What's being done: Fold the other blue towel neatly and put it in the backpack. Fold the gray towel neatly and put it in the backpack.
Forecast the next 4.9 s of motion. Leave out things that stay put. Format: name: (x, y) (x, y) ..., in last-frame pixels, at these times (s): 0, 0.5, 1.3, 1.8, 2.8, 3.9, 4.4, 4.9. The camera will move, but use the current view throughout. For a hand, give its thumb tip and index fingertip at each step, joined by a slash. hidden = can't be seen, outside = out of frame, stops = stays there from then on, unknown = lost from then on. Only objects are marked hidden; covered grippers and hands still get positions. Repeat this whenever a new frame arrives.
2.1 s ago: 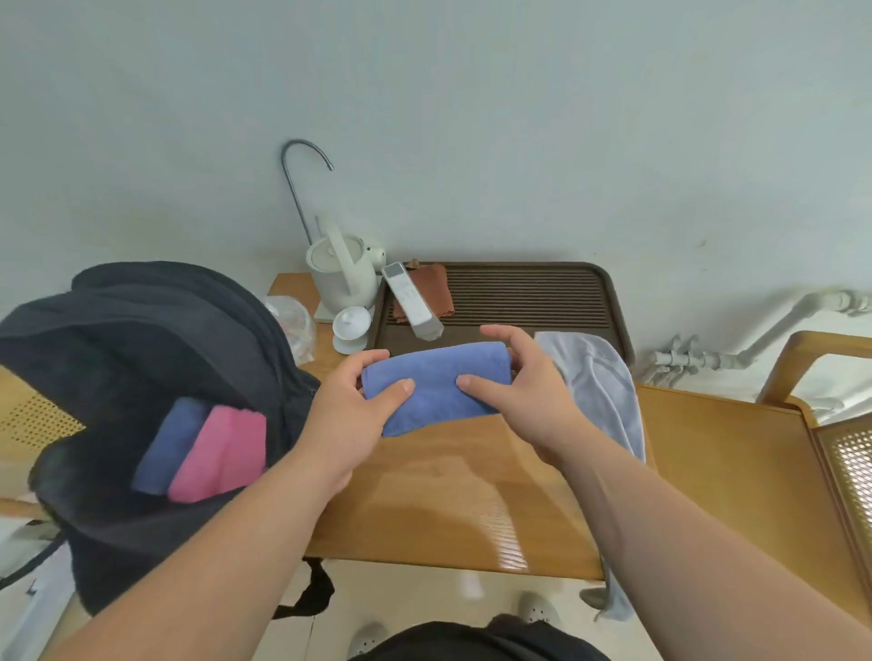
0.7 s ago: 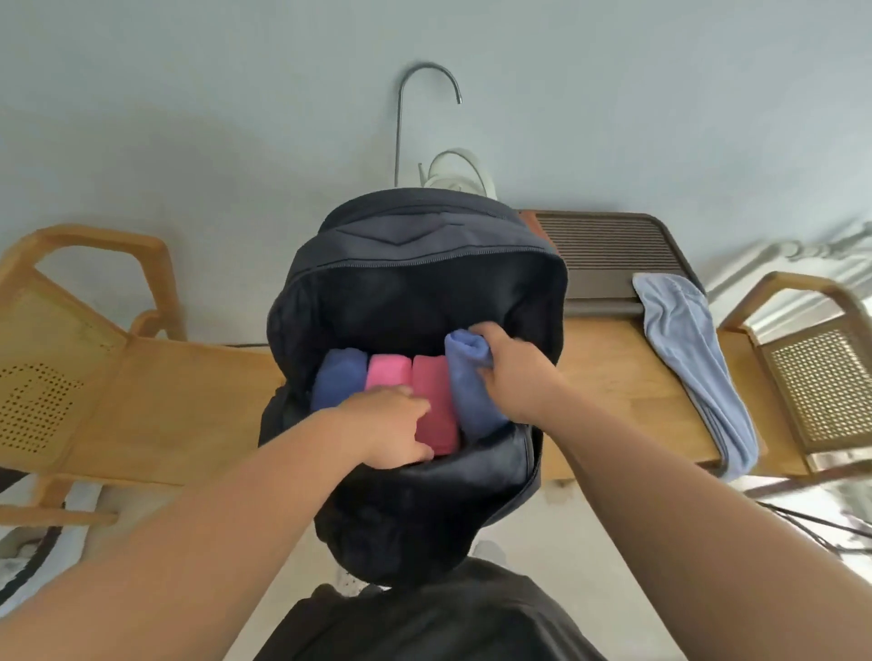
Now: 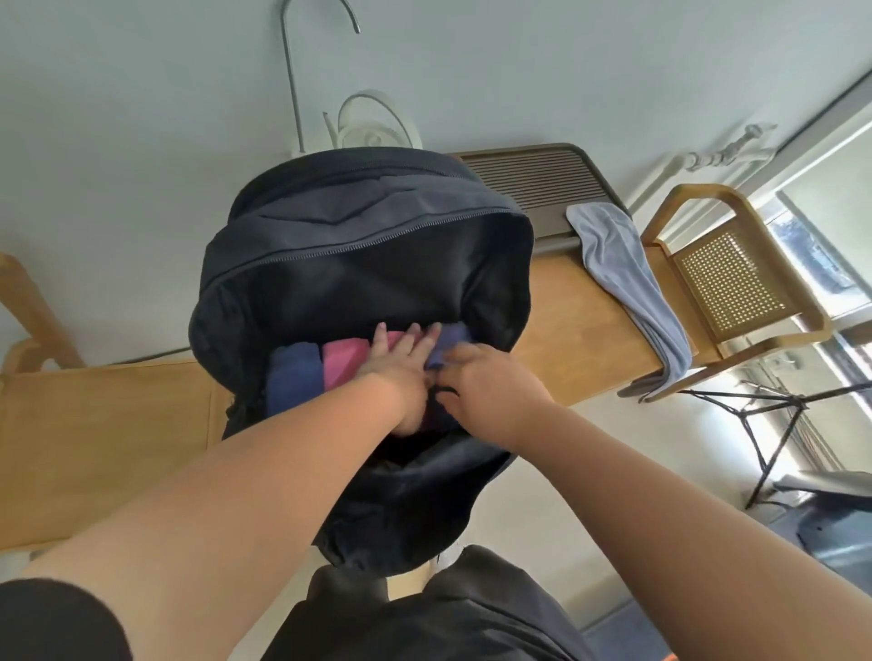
blue towel: (448, 348) (450, 366) (465, 365) stops
gray towel: (629, 279) (629, 279) (629, 279) (629, 279) (624, 275) (705, 309) (737, 326) (715, 326)
left hand: (401, 407)/(444, 357) (429, 408)/(459, 366) (451, 410)/(474, 387) (606, 346)/(577, 359) (641, 313)/(634, 281) (731, 280)/(733, 280) (768, 291)/(787, 289) (743, 292)/(748, 289)
right hand: (437, 386)/(435, 374) (458, 409)/(464, 401) (489, 375)/(500, 304) (595, 329)/(584, 311) (673, 323)/(673, 319) (745, 275)/(731, 268) (792, 281)/(796, 271) (755, 284)/(766, 283)

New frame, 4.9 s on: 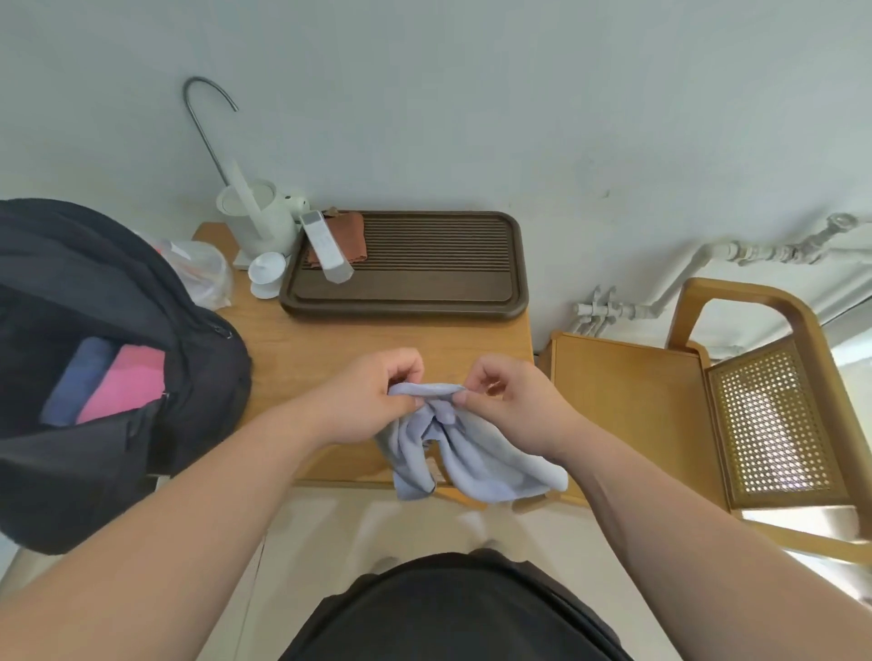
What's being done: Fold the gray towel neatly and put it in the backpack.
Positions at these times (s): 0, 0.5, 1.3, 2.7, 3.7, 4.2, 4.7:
gray towel: (461, 443) (376, 436) (425, 440) (424, 402) (417, 366) (429, 375) (425, 371)
left hand: (418, 399)/(407, 395) (342, 353)/(321, 362) (338, 373)/(333, 391) (321, 430)/(291, 432) (350, 407)/(334, 393) (341, 438)/(320, 390) (320, 433)/(310, 431)
right hand: (456, 396)/(469, 399) (451, 446)/(460, 447) (542, 404)/(544, 413) (446, 413)/(449, 359) (334, 379)/(343, 367) (350, 397)/(345, 375) (375, 360)/(374, 371)

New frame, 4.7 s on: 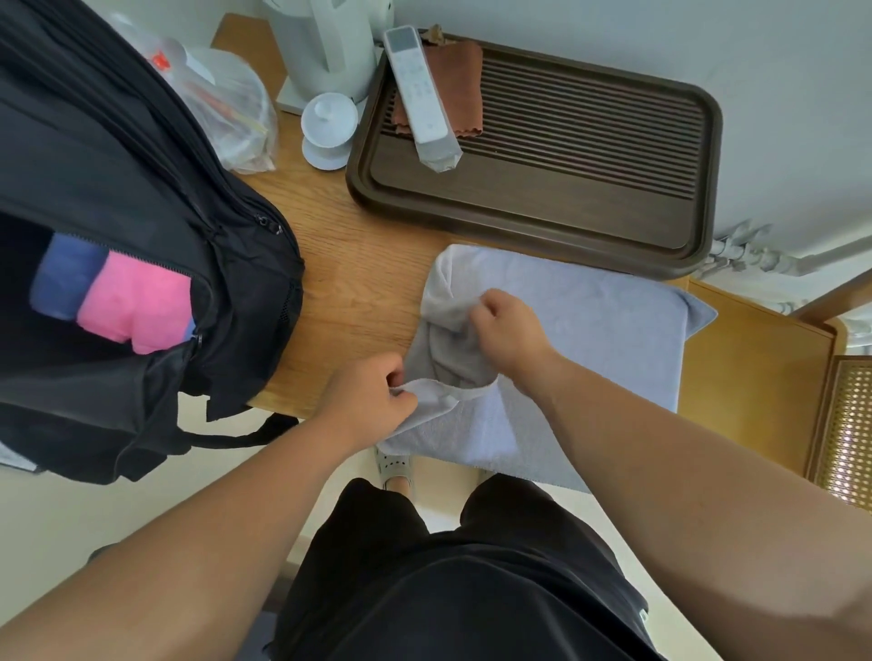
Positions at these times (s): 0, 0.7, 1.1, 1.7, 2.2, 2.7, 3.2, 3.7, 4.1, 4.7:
gray towel: (559, 348) (396, 380) (488, 360) (529, 360) (523, 365) (501, 362) (471, 353) (473, 354) (464, 356) (516, 358)
left hand: (398, 393)/(388, 394) (301, 408)/(276, 411) (424, 427)/(410, 423) (484, 451)/(489, 440) (423, 376)/(397, 357) (366, 371)/(359, 383) (474, 401)/(447, 397) (453, 431)/(445, 432) (442, 434)/(436, 431) (563, 453)/(566, 452)
right hand: (482, 308)/(479, 325) (343, 211)/(333, 208) (472, 243)/(467, 250) (520, 257)/(506, 242) (487, 351)/(496, 295) (458, 400)/(481, 310) (489, 335)/(515, 288) (471, 320)/(483, 278) (459, 287)/(469, 260) (614, 267)/(607, 264)

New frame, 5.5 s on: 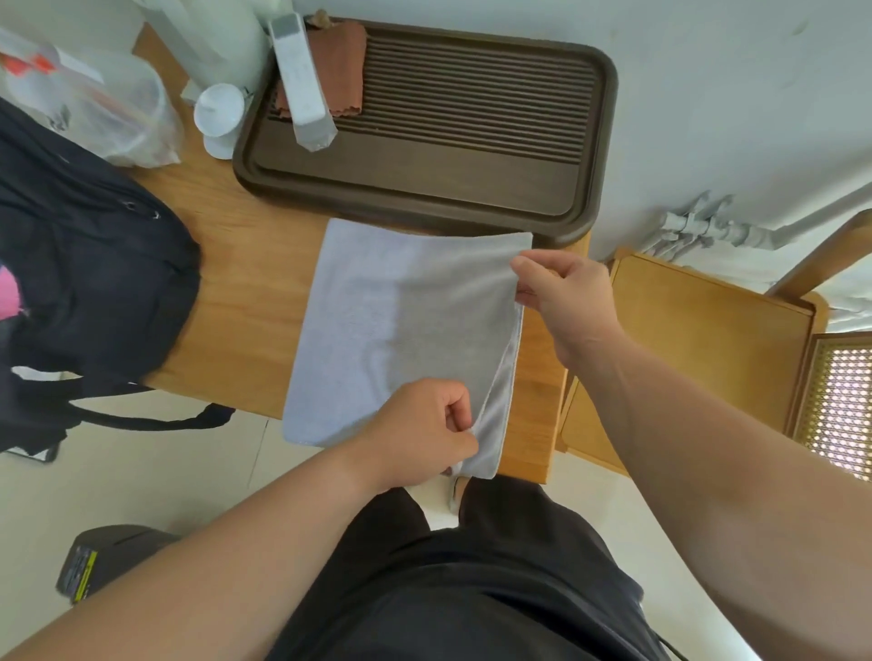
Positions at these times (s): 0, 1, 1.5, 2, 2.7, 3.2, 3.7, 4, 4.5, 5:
gray towel: (409, 341) (423, 349) (421, 366) (415, 362) (416, 349) (421, 361) (415, 362) (415, 362) (411, 364) (401, 363)
left hand: (458, 437)/(459, 435) (407, 413)/(387, 328) (380, 299)/(377, 259) (343, 256)/(346, 253) (300, 355)/(311, 352) (309, 400)/(314, 399) (379, 361)/(362, 301) (378, 366)/(362, 303) (338, 331)/(316, 322) (342, 335)/(341, 321)
right hand: (516, 259)/(516, 255) (455, 383)/(468, 294) (492, 297)/(500, 265) (520, 283)/(506, 278) (520, 377)/(515, 377) (495, 441)/(503, 428) (417, 362)/(460, 313) (427, 367)/(473, 320) (375, 357)/(434, 308) (376, 350)/(431, 306)

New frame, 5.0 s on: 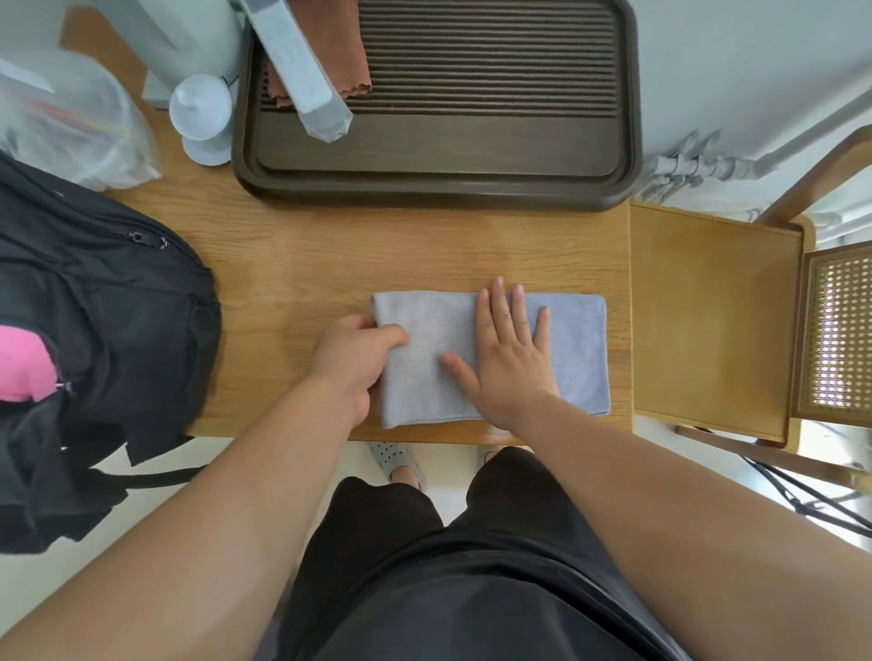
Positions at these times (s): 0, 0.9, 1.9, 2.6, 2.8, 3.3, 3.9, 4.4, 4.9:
gray towel: (477, 357) (575, 356) (539, 352) (530, 329) (536, 307) (538, 318) (530, 342) (333, 308) outside
left hand: (408, 340)/(405, 324) (566, 325)/(565, 301) (508, 333)/(482, 297) (484, 311)/(491, 300) (511, 308)/(508, 266) (540, 361)/(518, 293) (516, 368)/(498, 341) (320, 355)/(286, 320) outside
right hand: (446, 349)/(487, 291) (607, 329)/(591, 315) (562, 319)/(547, 273) (564, 324)/(537, 275) (576, 307)/(559, 272) (553, 343)/(541, 296) (544, 357)/(549, 321) (401, 283)/(414, 132) outside

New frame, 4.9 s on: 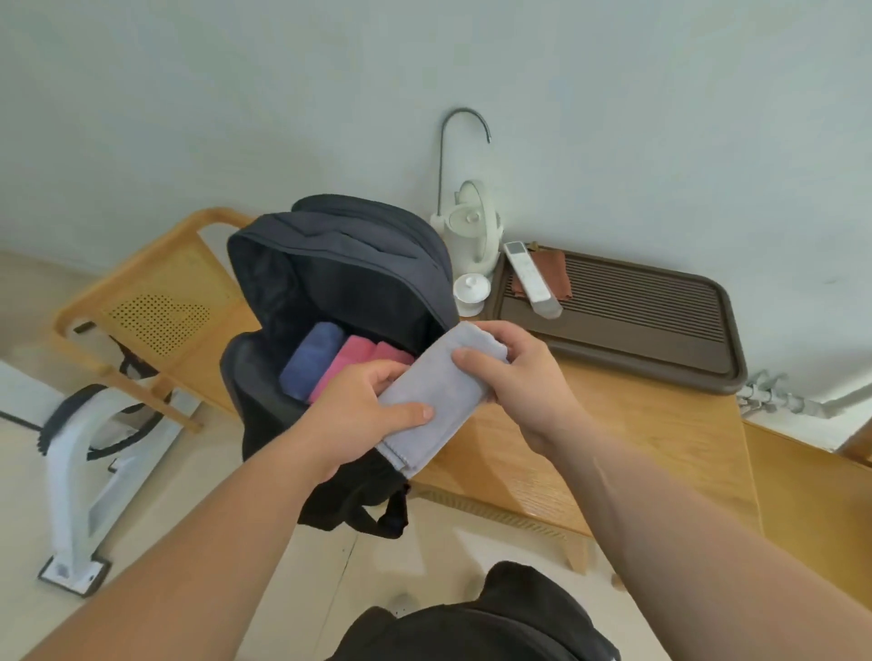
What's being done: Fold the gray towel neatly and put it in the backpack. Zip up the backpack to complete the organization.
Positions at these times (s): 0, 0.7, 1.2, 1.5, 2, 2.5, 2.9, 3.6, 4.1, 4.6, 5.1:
gray towel: (439, 395) (314, 347) (315, 343) (313, 344) (311, 341) (317, 345) stops
black backpack: (334, 341) (334, 341) (334, 341) (334, 341) (334, 341) (334, 341) (334, 341) (342, 332) (326, 324) (340, 331) (344, 332)
left hand: (433, 408)/(427, 379) (282, 335)/(275, 331) (235, 402)/(260, 352) (221, 407)/(247, 351) (220, 396)/(247, 346) (279, 367)/(291, 348) (401, 420)/(407, 391) (420, 390)/(417, 394) (440, 366)/(440, 350) (450, 382)/(445, 365) (458, 359)/(441, 368)
right hand: (457, 351)/(463, 328) (326, 319)/(348, 326) (317, 328)/(327, 337) (315, 330)/(341, 344) (305, 372)/(311, 327) (298, 344)/(314, 339) (457, 408)/(443, 393) (446, 377)/(444, 391) (448, 352)/(447, 366) (449, 379)/(446, 385) (473, 373)/(464, 360)

